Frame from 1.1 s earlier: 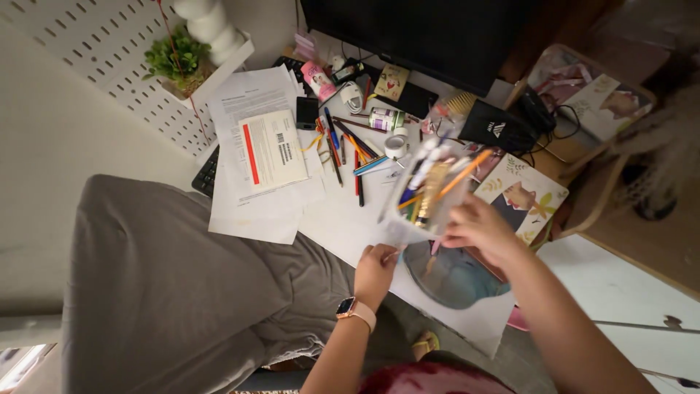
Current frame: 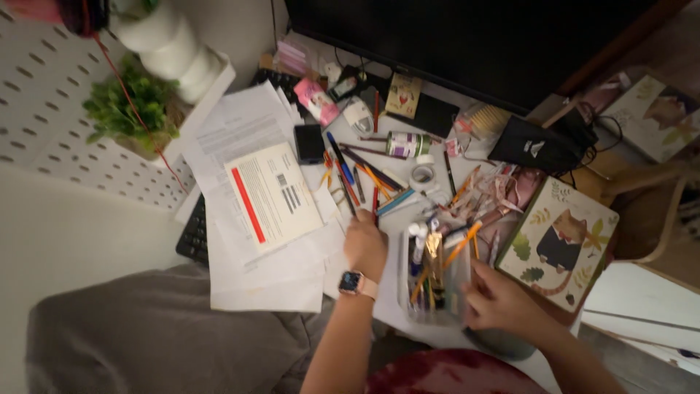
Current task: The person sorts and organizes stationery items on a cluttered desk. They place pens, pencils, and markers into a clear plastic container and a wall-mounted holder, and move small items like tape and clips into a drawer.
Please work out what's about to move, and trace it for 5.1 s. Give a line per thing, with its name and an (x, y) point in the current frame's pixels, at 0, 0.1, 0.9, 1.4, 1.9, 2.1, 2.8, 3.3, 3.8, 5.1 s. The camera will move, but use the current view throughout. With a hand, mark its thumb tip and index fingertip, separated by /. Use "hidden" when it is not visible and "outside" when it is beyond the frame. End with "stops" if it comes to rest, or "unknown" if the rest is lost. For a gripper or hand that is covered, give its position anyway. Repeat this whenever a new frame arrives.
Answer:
clear plastic container of stationery: (434, 271) (431, 262) (420, 226) (420, 226) (420, 226) (420, 226) (417, 221) (420, 217) (425, 222) (413, 221)
red pen: (375, 204) (375, 204) (344, 211) (420, 223) hidden hidden hidden hidden hidden hidden
orange pencil: (464, 186) (464, 186) (464, 186) (464, 186) (464, 186) (463, 181) (511, 149) (472, 220) (497, 199) (398, 226)
orange pencil: (476, 245) (476, 245) (476, 245) (476, 245) (476, 245) (476, 245) (476, 245) (497, 229) (532, 201) (458, 209)
left hand: (379, 227)/(368, 217) (374, 226)/(362, 217) (365, 219)/(359, 209) (423, 225)/(423, 222) (433, 233)/(422, 211) (443, 246)/(420, 211) (405, 226)/(394, 197) (423, 219)/(404, 189) (418, 198)/(415, 186) (425, 247)/(391, 207)
right hand: (463, 292)/(461, 270) (458, 283)/(459, 260) (473, 244)/(455, 225) (459, 229)/(447, 217) (478, 196)/(482, 163) (471, 171)/(473, 151) (503, 172)/(515, 154) (472, 236)/(479, 211) (510, 184)/(481, 184) (475, 216)/(475, 175)

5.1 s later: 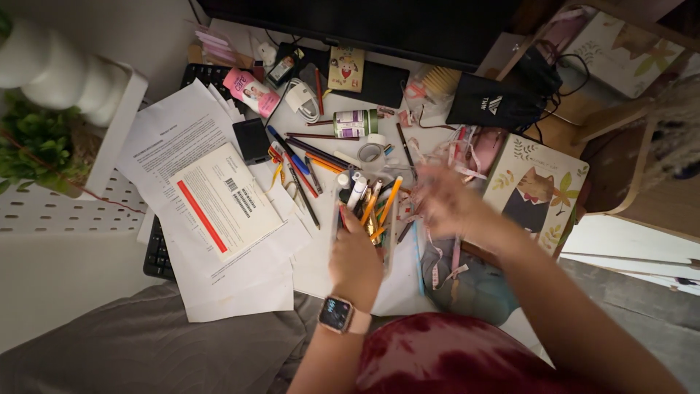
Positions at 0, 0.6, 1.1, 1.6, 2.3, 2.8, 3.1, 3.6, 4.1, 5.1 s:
light blue pen: (419, 263) hidden hidden (396, 275) (398, 271) (398, 271) (402, 237) (402, 300) (343, 222) (349, 215)
pink and gray pen: (407, 229) (407, 229) (407, 229) (421, 210) (441, 227) (480, 215) (495, 188) (378, 227) (374, 221) (374, 221)
pink patterned ribbon: (457, 162) (457, 162) (457, 162) (457, 162) (457, 162) (457, 162) (457, 162) (457, 162) (457, 162) (480, 196)
left hand: (385, 249)/(343, 214) (375, 230)/(341, 202) (369, 216)/(351, 183) (372, 221)/(351, 177) (362, 223)/(349, 182) (430, 278)/(435, 264) (405, 265)/(403, 253) (380, 324)/(378, 300) (353, 231)/(346, 227) (460, 249)/(439, 214)
right hand: (421, 215)/(418, 169) (383, 259)/(398, 204) (411, 259)/(410, 243) (401, 234)/(415, 219) (447, 256)/(444, 203) (487, 241)/(479, 219) (483, 200)/(484, 188) (395, 215)/(390, 188) (486, 226)/(470, 200) (496, 196)/(495, 143)

